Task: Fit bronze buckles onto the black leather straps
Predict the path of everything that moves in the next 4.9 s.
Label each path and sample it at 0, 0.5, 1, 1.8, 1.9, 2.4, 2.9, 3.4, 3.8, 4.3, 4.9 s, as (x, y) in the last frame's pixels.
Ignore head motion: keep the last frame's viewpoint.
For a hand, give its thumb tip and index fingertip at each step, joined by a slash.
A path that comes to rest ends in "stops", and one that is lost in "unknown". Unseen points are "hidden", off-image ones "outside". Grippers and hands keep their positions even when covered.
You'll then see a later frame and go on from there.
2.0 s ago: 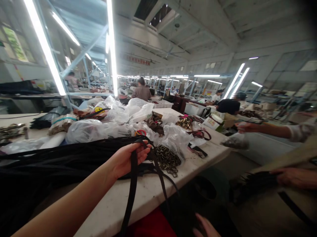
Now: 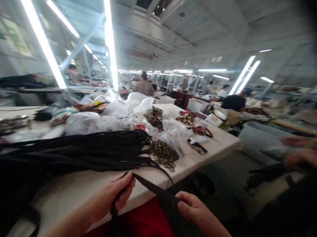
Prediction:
black leather strap: (149, 186) outside (62, 197) (95, 172) (103, 172) (105, 174) (97, 174) (124, 153) (115, 171) (68, 184) (64, 189)
bronze buckle: hidden hidden hidden hidden hidden hidden (146, 155) (133, 161) (135, 164) (137, 167) (135, 172)

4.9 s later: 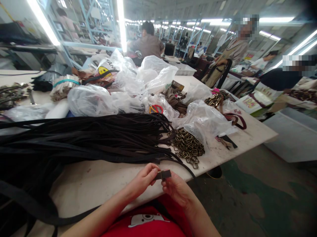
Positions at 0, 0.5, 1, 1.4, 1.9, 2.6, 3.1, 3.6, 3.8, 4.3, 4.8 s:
black leather strap: (74, 219) (79, 190) (75, 190) (72, 187) (73, 185) (73, 210) (133, 191) (79, 216) stops
bronze buckle: (161, 175) (162, 179) (157, 179) (158, 178) (161, 172) hidden hidden (157, 183) stops
black leather strap: hidden hidden hidden hidden hidden hidden (147, 163) (128, 171) (111, 180) (156, 168) (156, 166)
left hand: (158, 170)/(160, 175) (160, 178)/(160, 183) (156, 176)/(155, 179) (162, 185)/(160, 176) (158, 185)/(159, 173) (139, 189)/(141, 184) (138, 169)/(142, 167) (107, 174)/(112, 174) (90, 182)/(94, 183) (152, 170)/(152, 170) (154, 169)/(152, 176)
right hand: (165, 174)/(165, 173) (161, 176)/(165, 179) (159, 177)/(159, 181) (160, 177)/(161, 174) (169, 175)/(169, 172) (153, 186)/(151, 177) (154, 187)/(150, 178) (175, 172)/(174, 173) (171, 173)/(171, 174) (184, 159)/(183, 158) (179, 154)/(180, 156)

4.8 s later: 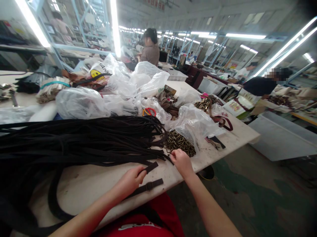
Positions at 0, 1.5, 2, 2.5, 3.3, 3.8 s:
black leather strap: (149, 169) (144, 174) (45, 210) (69, 203) (78, 205) (119, 189)
bronze buckle: (170, 154) (153, 169) (153, 178) (145, 180) (145, 178) (155, 181)
left hand: (146, 171)/(144, 178) (141, 174)/(140, 180) (145, 181)/(150, 178) (140, 178)/(140, 177) (144, 188)/(143, 184) (130, 162)/(133, 161)
right hand: (171, 155)/(172, 157) (155, 168)/(153, 165) (145, 181)/(148, 179) (145, 177)/(147, 179) (152, 179)/(154, 173) (167, 166)/(165, 162)

